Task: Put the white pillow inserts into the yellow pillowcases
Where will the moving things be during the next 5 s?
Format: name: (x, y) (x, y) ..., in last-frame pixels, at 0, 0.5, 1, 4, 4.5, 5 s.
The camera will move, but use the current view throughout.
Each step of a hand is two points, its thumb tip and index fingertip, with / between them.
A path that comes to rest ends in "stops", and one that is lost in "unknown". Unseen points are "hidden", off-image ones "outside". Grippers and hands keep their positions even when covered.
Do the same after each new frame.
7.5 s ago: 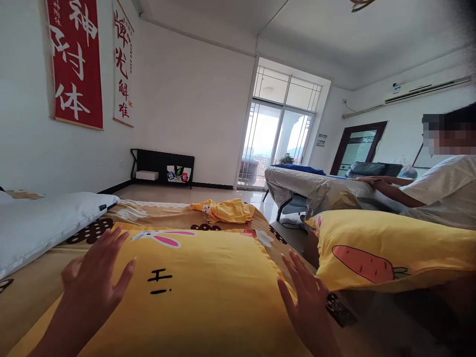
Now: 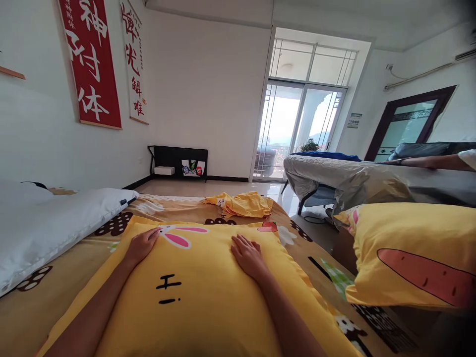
yellow pillow with rabbit print: (201, 288) (201, 288) (201, 288) hidden outside outside
right hand: (234, 245)/(232, 237) (290, 296)/(287, 273) (319, 268)/(314, 261) unknown

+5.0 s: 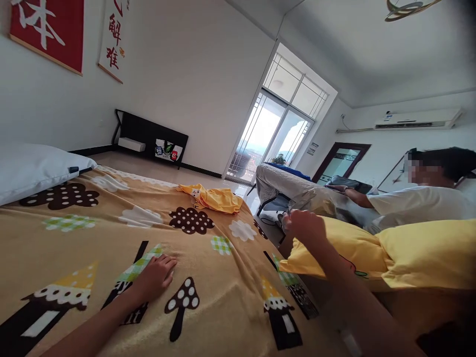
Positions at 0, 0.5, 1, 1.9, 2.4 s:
empty yellow rabbit pillowcase: (214, 199) (214, 199) (214, 199) (193, 250) (185, 256)
left hand: (171, 271)/(179, 264) (178, 277)/(186, 255) (172, 270)/(183, 255) (155, 253)/(163, 247) (141, 193)/(145, 193)
right hand: (283, 214)/(286, 222) (213, 224)/(215, 225) (219, 212)/(220, 210) (228, 265)/(229, 243) (241, 249)/(253, 229)

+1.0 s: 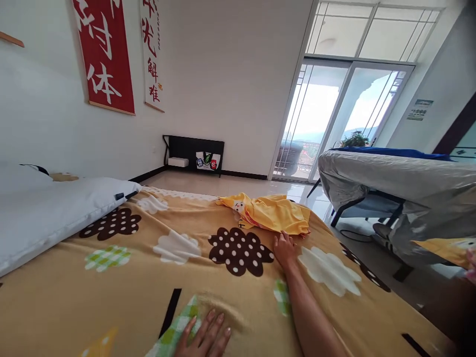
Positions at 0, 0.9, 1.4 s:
empty yellow rabbit pillowcase: (269, 213) outside outside
left hand: (213, 355)/(228, 331) (178, 337)/(193, 320) unknown

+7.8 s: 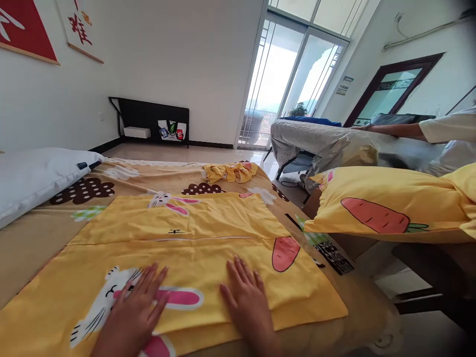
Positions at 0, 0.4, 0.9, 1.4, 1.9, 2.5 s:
left hand: (158, 295)/(164, 268) (165, 275)/(178, 254) (149, 211)/(143, 205) (163, 207)/(167, 201) (150, 206)/(147, 199) (207, 228)/(209, 216)
right hand: (227, 278)/(232, 257) (250, 255)/(252, 239) (250, 214)/(254, 207) (238, 211)/(239, 203) (215, 203)/(218, 197) (247, 209)/(247, 202)

